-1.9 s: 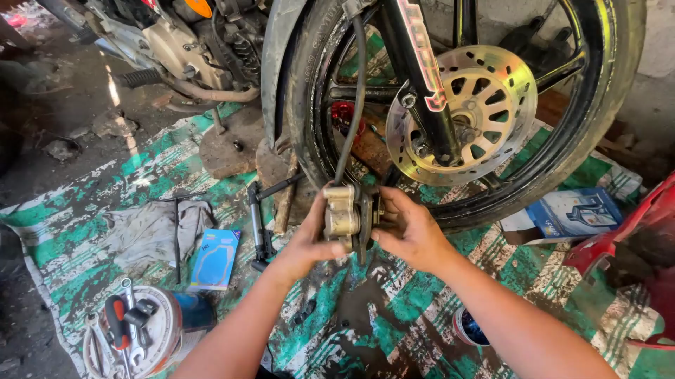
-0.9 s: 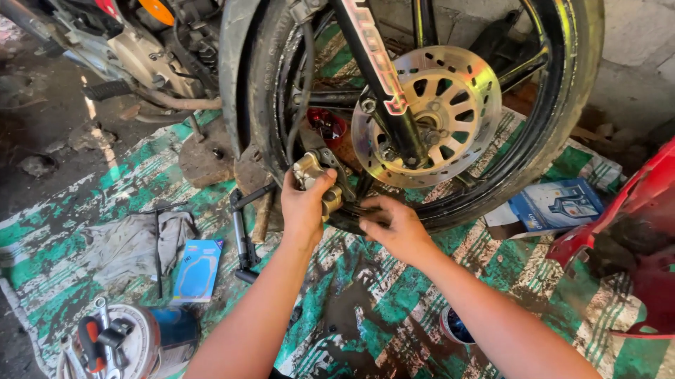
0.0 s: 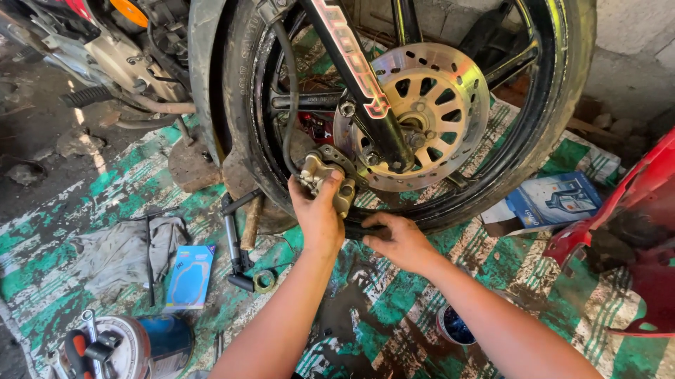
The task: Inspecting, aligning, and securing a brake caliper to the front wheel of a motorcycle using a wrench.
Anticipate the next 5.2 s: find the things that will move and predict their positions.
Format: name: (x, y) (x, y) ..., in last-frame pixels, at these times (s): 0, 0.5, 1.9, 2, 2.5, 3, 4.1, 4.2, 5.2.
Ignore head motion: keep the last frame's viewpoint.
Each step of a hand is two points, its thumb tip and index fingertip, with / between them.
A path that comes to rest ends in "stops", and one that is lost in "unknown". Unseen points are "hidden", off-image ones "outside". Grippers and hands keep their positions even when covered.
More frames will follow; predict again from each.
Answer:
gold brake caliper: (328, 180) (333, 177) (344, 160) (344, 156) (342, 152) (341, 153) (338, 150) (338, 148) (329, 141)
left hand: (334, 169)/(306, 165) (345, 175)/(311, 164) (359, 163)/(318, 129) (357, 161)/(324, 128) (359, 156)/(326, 122) (365, 158)/(338, 124) (360, 153)/(325, 119) (362, 153)/(327, 119) (347, 147)/(323, 120)
right hand: (369, 241)/(365, 227) (371, 238)/(369, 225) (452, 163)/(465, 149) (450, 165)/(464, 149) (447, 175)/(459, 156) (448, 175)/(459, 158) (438, 177)/(449, 164) (439, 177)/(449, 165) (443, 177)/(449, 157)

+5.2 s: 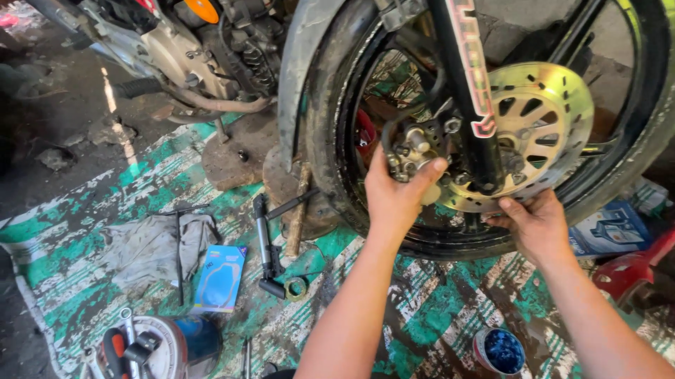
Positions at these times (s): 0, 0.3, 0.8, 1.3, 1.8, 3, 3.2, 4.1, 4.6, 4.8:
gold brake caliper: (417, 158) (417, 159) (415, 162) (417, 165) (416, 170) (423, 166) (422, 165) (413, 183) stops
left hand: (441, 167)/(409, 135) (441, 168)/(408, 137) (443, 170)/(408, 139) (448, 171)/(403, 130) (434, 187)/(402, 135) (428, 179)/(400, 139) (429, 176)/(403, 139) (420, 187)/(397, 156) (422, 189)/(396, 161) (426, 189)/(398, 159)

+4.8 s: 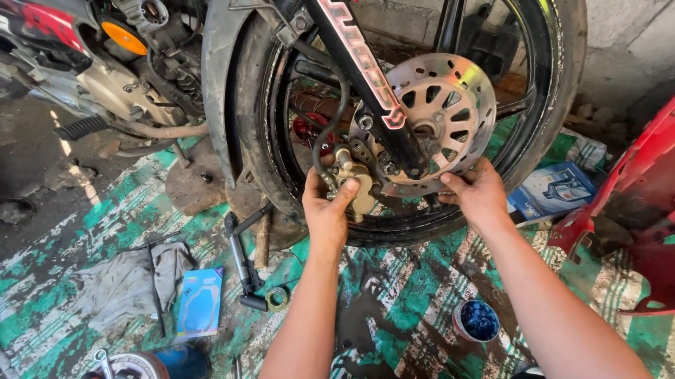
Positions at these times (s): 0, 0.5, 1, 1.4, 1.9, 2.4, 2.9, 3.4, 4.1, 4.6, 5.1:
gold brake caliper: (353, 181) (354, 188) (338, 222) (313, 241) (323, 238) (328, 244) (322, 252) (322, 253) (328, 252) (337, 238) (346, 213)
left hand: (361, 183)/(334, 159) (362, 189)/(338, 163) (330, 210)/(329, 194) (282, 214)/(347, 217) (294, 216)/(354, 218) (303, 220)/(347, 209) (304, 226)/(345, 217) (302, 228)/(345, 224) (301, 225)/(323, 228) (326, 229)/(329, 204) (341, 206)/(327, 184)
right hand: (445, 174)/(461, 162) (448, 174)/(463, 161) (454, 171)/(469, 159) (455, 199)/(478, 176) (373, 302)/(388, 210) (343, 306)/(359, 222) (336, 315)/(357, 228) (339, 305)/(348, 240) (343, 303)/(351, 243) (380, 260)/(371, 211) (392, 255)/(386, 209)

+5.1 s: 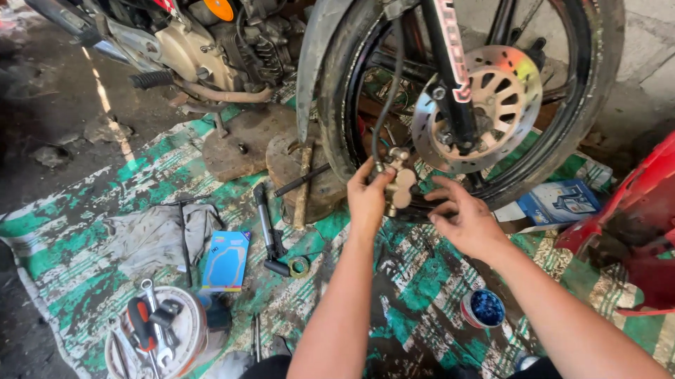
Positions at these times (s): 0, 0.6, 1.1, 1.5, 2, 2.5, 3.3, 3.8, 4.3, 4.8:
gold brake caliper: (399, 181) (397, 149) (390, 161) (384, 160) (396, 163) (409, 159) (412, 153) (413, 155) (405, 157) (403, 147)
left hand: (396, 173)/(383, 154) (394, 149)/(383, 125) (380, 157)/(371, 137) (366, 155)/(368, 135) (382, 159)/(379, 139) (403, 157)/(396, 141) (403, 148)/(397, 130) (403, 152)/(400, 135) (430, 169)/(399, 138) (427, 155)/(392, 127)
right hand: (437, 221)/(434, 181) (444, 221)/(442, 216) (445, 183)/(436, 189) (445, 188)/(435, 191) (443, 186)/(436, 191) (450, 175)/(443, 179) (427, 185)/(422, 187) (439, 189)/(436, 189) (427, 170)/(421, 173) (421, 157)/(416, 167)

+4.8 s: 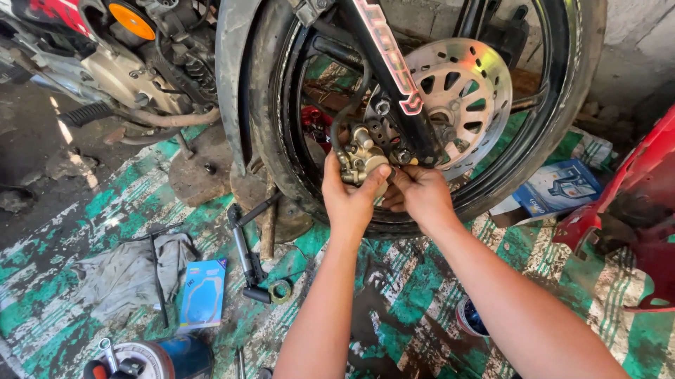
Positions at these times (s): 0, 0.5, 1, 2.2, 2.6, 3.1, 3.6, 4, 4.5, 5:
left hand: (391, 171)/(349, 141) (392, 166)/(342, 122) (393, 165)/(346, 125) (395, 162)/(354, 130) (393, 163)/(352, 134) (392, 158)/(349, 128) (393, 161)/(349, 130) (397, 160)/(354, 125) (389, 161)/(345, 134) (389, 164)/(345, 151)
right hand: (391, 168)/(387, 178) (386, 167)/(386, 186) (390, 184)/(382, 184) (389, 173)/(384, 180) (389, 172)/(384, 180) (388, 171)/(383, 177) (390, 174)/(387, 180) (388, 175)/(383, 181) (450, 179)/(454, 183) (470, 157)/(486, 145)

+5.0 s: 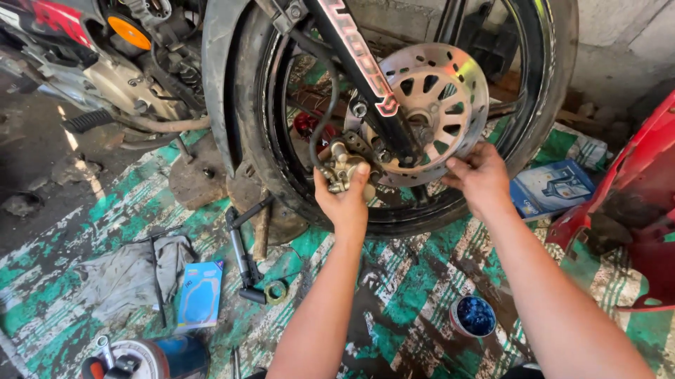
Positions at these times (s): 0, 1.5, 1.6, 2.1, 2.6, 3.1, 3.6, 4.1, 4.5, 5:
gold brake caliper: (347, 168) (337, 145) stops
left hand: (369, 164)/(328, 152) (362, 144)/(318, 112) (362, 145)/(317, 113) stops
right hand: (451, 158)/(467, 146) (430, 175)/(439, 160) (435, 170)/(446, 153) (439, 165)/(455, 153) stops

